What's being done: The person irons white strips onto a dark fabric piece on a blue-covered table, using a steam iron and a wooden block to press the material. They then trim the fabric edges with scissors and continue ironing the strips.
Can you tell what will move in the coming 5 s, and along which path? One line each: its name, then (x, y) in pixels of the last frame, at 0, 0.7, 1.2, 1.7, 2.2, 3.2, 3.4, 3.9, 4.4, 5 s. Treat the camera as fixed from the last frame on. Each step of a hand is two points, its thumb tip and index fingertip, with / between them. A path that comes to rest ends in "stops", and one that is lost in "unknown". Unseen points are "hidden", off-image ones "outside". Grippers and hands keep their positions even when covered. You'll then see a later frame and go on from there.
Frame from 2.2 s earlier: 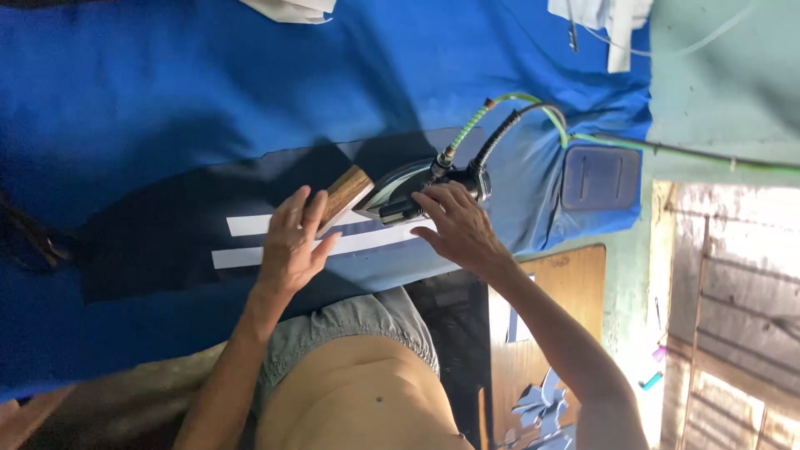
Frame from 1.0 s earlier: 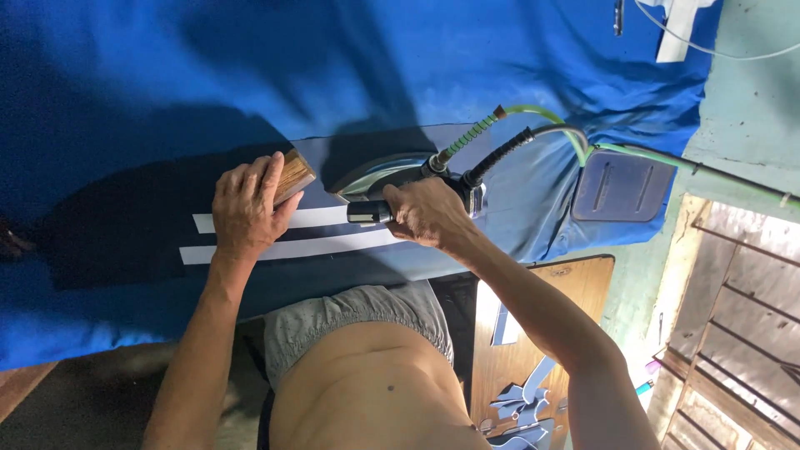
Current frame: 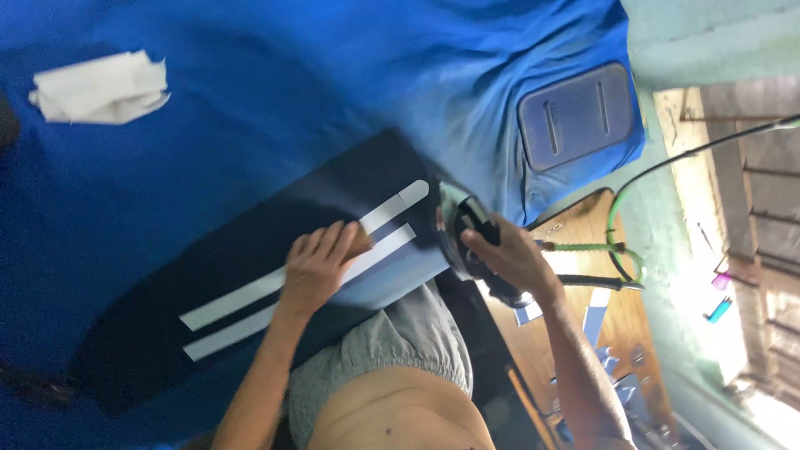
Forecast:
steam iron: (469, 238) (421, 246) (423, 245) (425, 244) (432, 237) (431, 231) (427, 232) (407, 202) (386, 197) (391, 193)
wooden block: (342, 244) (210, 218) (210, 218) (210, 218) (210, 218) (210, 218) (210, 218) (201, 219) (225, 192) (333, 182)
left hand: (355, 256)/(355, 225) (404, 174)/(397, 177) (411, 182)/(404, 187) (411, 182)/(404, 186) (411, 181)/(401, 187) (394, 190)/(406, 184) (391, 191)/(401, 184) (264, 241)/(243, 199) (244, 196)/(204, 170) (316, 188)/(306, 162)
right hand: (450, 236)/(472, 244) (393, 259)/(418, 263) (392, 254)/(413, 264) (394, 255)/(414, 265) (405, 247)/(421, 260) (402, 240)/(418, 255) (400, 240)/(415, 253) (376, 209)/(402, 222) (395, 232)/(387, 220) (384, 227)/(378, 213)

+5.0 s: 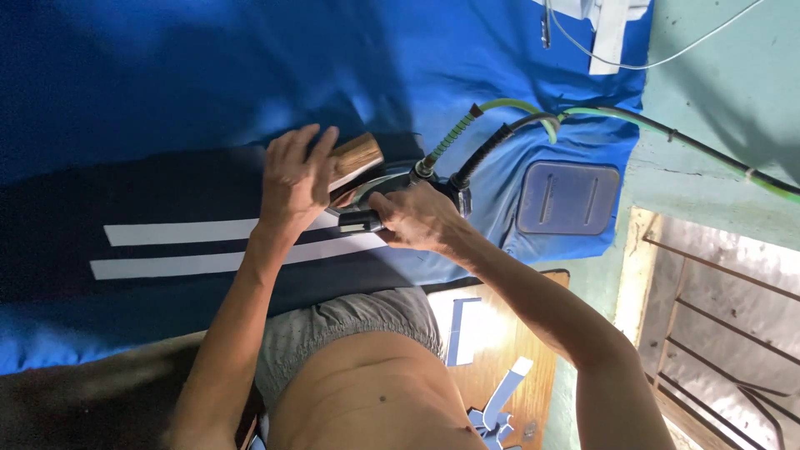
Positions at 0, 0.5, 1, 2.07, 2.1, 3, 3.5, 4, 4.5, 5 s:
large tailor's scissors: hidden outside outside (107, 388) (109, 384) (123, 335) (100, 304) (65, 286) (57, 307) (71, 361)
left hand: (333, 161)/(337, 131) (42, 322)/(28, 306) outside (128, 433)/(136, 437) (129, 434)/(139, 432) (154, 382)/(161, 394) (135, 353)/(143, 372) (109, 333)/(109, 360) (92, 357)/(102, 369) (101, 416)/(102, 434)
right hand: (378, 226)/(380, 211) (347, 261)/(337, 207) (203, 349)/(214, 343) (120, 265)/(116, 236) (122, 264)/(117, 236) (123, 263)/(125, 237) (130, 263)/(125, 237) (134, 267)/(131, 240) (58, 235)/(58, 208) outside

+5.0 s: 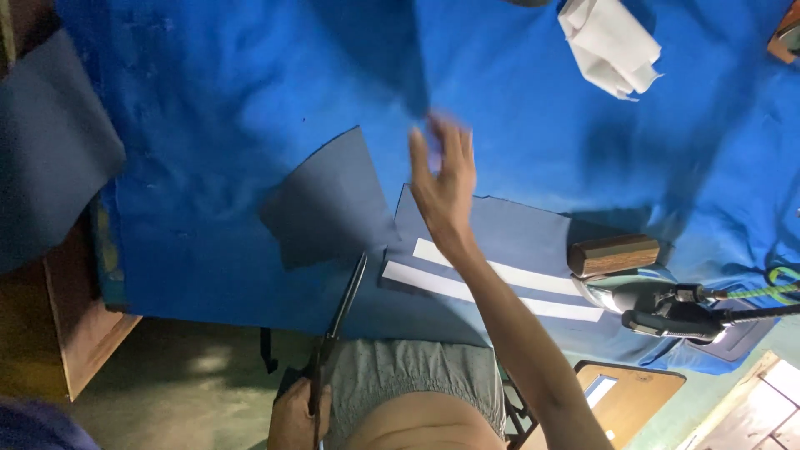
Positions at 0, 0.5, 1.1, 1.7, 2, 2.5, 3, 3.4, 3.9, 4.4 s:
large tailor's scissors: (331, 335) (354, 299) (356, 288) (354, 289) (333, 309) (335, 296) (339, 278) (344, 265) (337, 281) (312, 307)
left hand: (329, 387)/(324, 401) (354, 344)/(351, 338) (354, 335)/(353, 346) (352, 334)/(347, 351) (333, 358)/(332, 360) (332, 342)/(323, 364) (338, 327)/(324, 352) (345, 311)/(333, 335) (331, 333)/(331, 340) (311, 357)/(317, 360)
right hand: (416, 135)/(423, 119) (396, 251)/(396, 265) (396, 242)/(392, 248) (397, 239)/(373, 253) (366, 251)/(358, 254) (366, 252)/(360, 253) (366, 251)/(360, 255) (367, 250)/(359, 253) (370, 243)/(357, 251) (352, 246)/(354, 259)

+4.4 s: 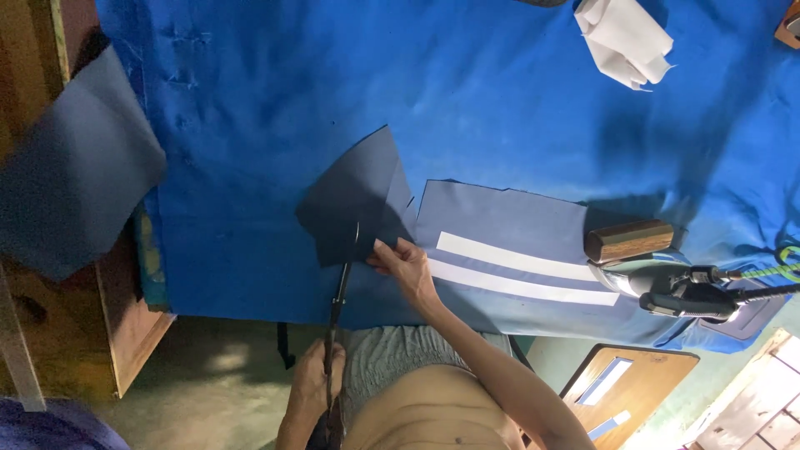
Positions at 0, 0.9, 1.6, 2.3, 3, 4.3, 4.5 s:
large tailor's scissors: (338, 302) (343, 273) (341, 258) (329, 224) (334, 196) (313, 187) (273, 169)
dark fabric offcut: (359, 200) (364, 198) (398, 208) (423, 215) (507, 281) outside outside
left hand: (340, 351)/(344, 353) (346, 319)/(337, 344) (340, 308)/(325, 335) (302, 265)/(274, 284) (408, 249)/(397, 231) (330, 286)/(333, 262) (299, 257)/(289, 233)
right hand: (377, 243)/(378, 255) (371, 245)/(371, 249) (398, 247)/(393, 255) (427, 251)/(435, 273) (507, 309)/(498, 300) outside (557, 447)/(554, 447)

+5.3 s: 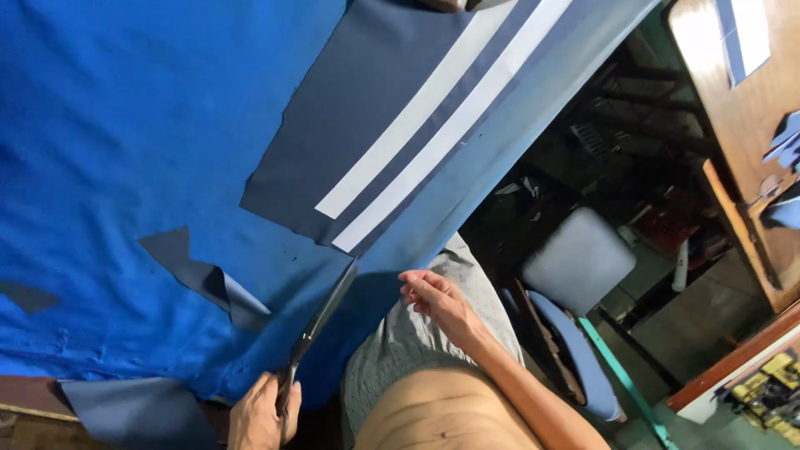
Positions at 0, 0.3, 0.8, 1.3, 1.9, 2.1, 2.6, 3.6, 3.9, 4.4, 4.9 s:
large tailor's scissors: (306, 337) (296, 332) (299, 317) (305, 318) (306, 318) (305, 319) (316, 311) (327, 298) (327, 297) (302, 321) (361, 280)
left hand: (295, 386)/(290, 382) (281, 370)/(274, 380) (279, 349)/(273, 358) (285, 349)/(282, 357) (287, 348)/(281, 359) (286, 350)/(278, 362) (297, 340)/(295, 346) (312, 326)/(306, 338) (313, 325)/(305, 340) (291, 350)/(289, 358) (356, 318)/(346, 316)
right hand: (410, 276)/(400, 280) (374, 272)/(362, 266) (370, 262)/(361, 258) (372, 261)/(363, 262) (371, 260)/(364, 263) (370, 260)/(364, 263) (370, 262)/(365, 266) (373, 260)/(365, 265) (373, 259)/(366, 265) (417, 260)/(415, 265) (451, 218)/(436, 205)

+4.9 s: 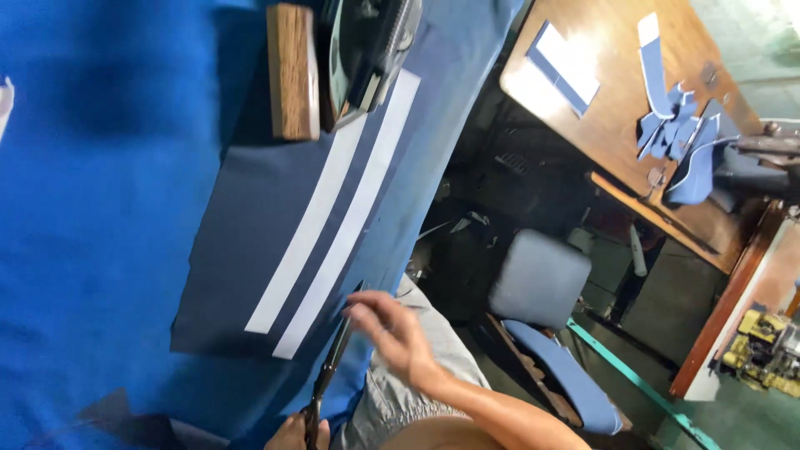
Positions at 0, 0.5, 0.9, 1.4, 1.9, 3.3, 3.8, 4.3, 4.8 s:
large tailor's scissors: (328, 369) (366, 284) (361, 277) (359, 283) (356, 286) (367, 274) (368, 273) (367, 271) (375, 256)
left hand: (324, 415)/(315, 415) (368, 331)/(366, 351) (367, 317)/(361, 328) (358, 318)/(357, 331) (358, 321)/(355, 332) (372, 303)/(365, 316) (375, 301)/(368, 319) (375, 299)/(369, 314) (378, 285)/(375, 299)
right hand: (358, 312)/(347, 299) (432, 198)/(418, 196) (430, 179)/(418, 180) (427, 173)/(416, 178) (423, 173)/(416, 175) (416, 156)/(408, 160) stops

